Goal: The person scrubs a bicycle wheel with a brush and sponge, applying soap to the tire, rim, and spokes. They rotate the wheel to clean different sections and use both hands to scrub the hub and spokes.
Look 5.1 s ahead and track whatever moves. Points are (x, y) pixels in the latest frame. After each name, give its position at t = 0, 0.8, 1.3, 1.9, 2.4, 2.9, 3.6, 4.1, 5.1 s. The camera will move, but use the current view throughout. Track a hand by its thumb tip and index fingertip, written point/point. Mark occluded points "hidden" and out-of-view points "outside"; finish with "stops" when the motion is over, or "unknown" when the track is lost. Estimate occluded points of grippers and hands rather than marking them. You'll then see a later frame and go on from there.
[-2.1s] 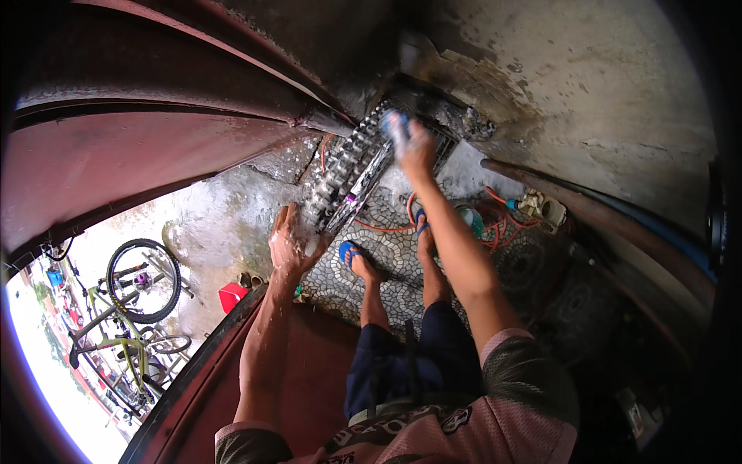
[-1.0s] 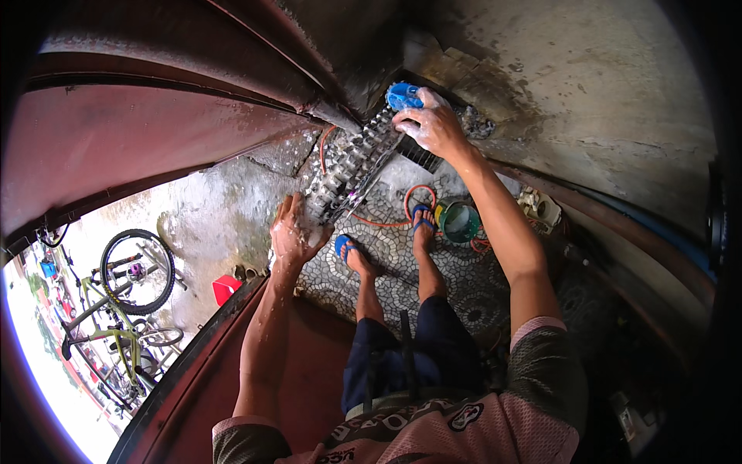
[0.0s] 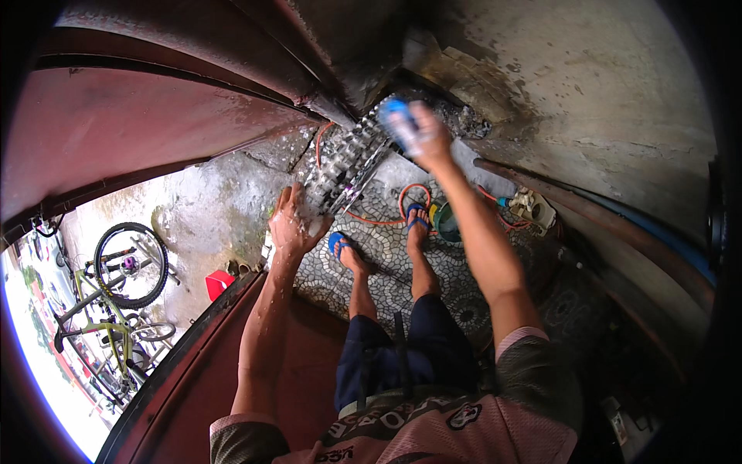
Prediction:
soapy bicycle wheel with knobby tire: (348, 162) (359, 148) (380, 120) (367, 136) (362, 177) (353, 189) (350, 172) (346, 164) (361, 158)
blue scrub brush: (398, 119) (385, 119) (364, 127) (408, 111) (410, 109) (346, 172) (407, 124) (359, 160) (405, 123)
left hand: (328, 215)/(300, 183) (358, 185)/(324, 146) (362, 177)/(333, 131) (362, 171)/(336, 128) (330, 242)/(313, 215) (340, 235)/(320, 208) (324, 227)/(301, 204) (329, 212)/(307, 194) (349, 201)/(324, 171)
right hand: (391, 116)/(397, 120) (380, 112)/(386, 119) (359, 128)/(367, 134) (400, 111)/(414, 110) (403, 103)/(421, 98) (355, 177)/(356, 163) (401, 115)/(406, 126) (358, 155)/(358, 159) (406, 108)/(405, 117)

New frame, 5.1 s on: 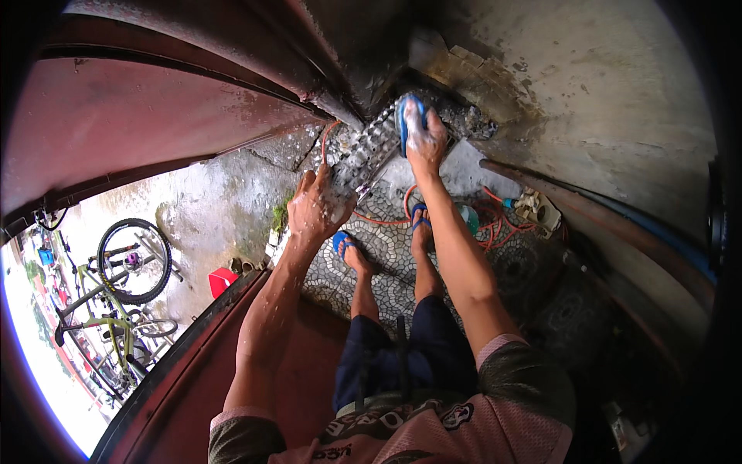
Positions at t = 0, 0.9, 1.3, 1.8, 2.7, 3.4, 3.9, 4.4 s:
soapy bicycle wheel with knobby tire: (365, 157) (377, 151) (394, 181) (353, 207) (351, 184) (345, 200) (343, 207) (363, 183)
blue scrub brush: (409, 122) (424, 124) (482, 107) (449, 114) (423, 122) (450, 110) (419, 134) (436, 121)
left hand: (353, 199)/(328, 169) (382, 179)/(344, 134) (350, 255)/(335, 232) (384, 208)/(366, 172) (372, 185)/(347, 153) (381, 191)/(358, 161) (385, 186)/(369, 167) (383, 183)/(351, 160)
right hand: (411, 106)/(409, 116) (417, 121)/(428, 125) (469, 87)/(473, 85) (430, 109)/(436, 103) (422, 116)/(427, 117) (429, 99)/(439, 95) (402, 121)/(417, 112) (431, 111)/(442, 121)

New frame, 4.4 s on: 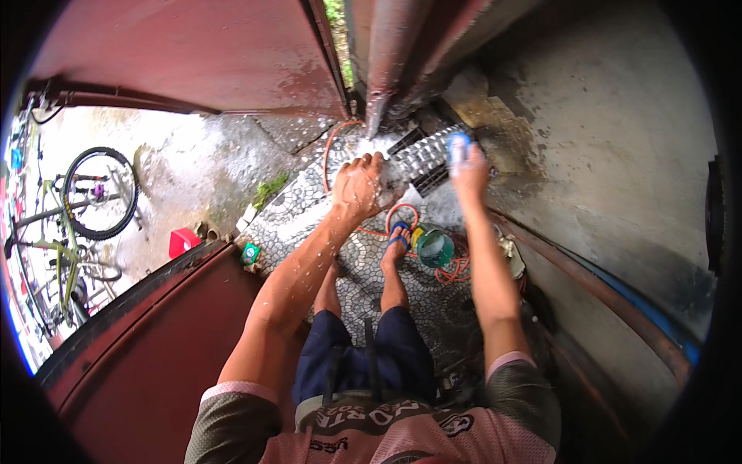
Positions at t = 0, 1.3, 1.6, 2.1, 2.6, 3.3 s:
soapy bicycle wheel with knobby tire: (380, 186) (377, 204) (399, 187) (384, 199) (379, 206) (396, 172)
blue scrub brush: (458, 152) (453, 155) (484, 147) (454, 162) (390, 181) (398, 163)
left hand: (399, 191)/(376, 161) (414, 206)/(395, 169) (331, 240)/(321, 211) (361, 240)/(355, 205) (373, 230)/(365, 197) (354, 212)/(345, 177)
right hand: (458, 142)/(462, 153) (451, 143)/(459, 143) (477, 129)/(488, 137) (441, 159)/(449, 159) (398, 179)/(399, 170) (399, 160)/(399, 166)

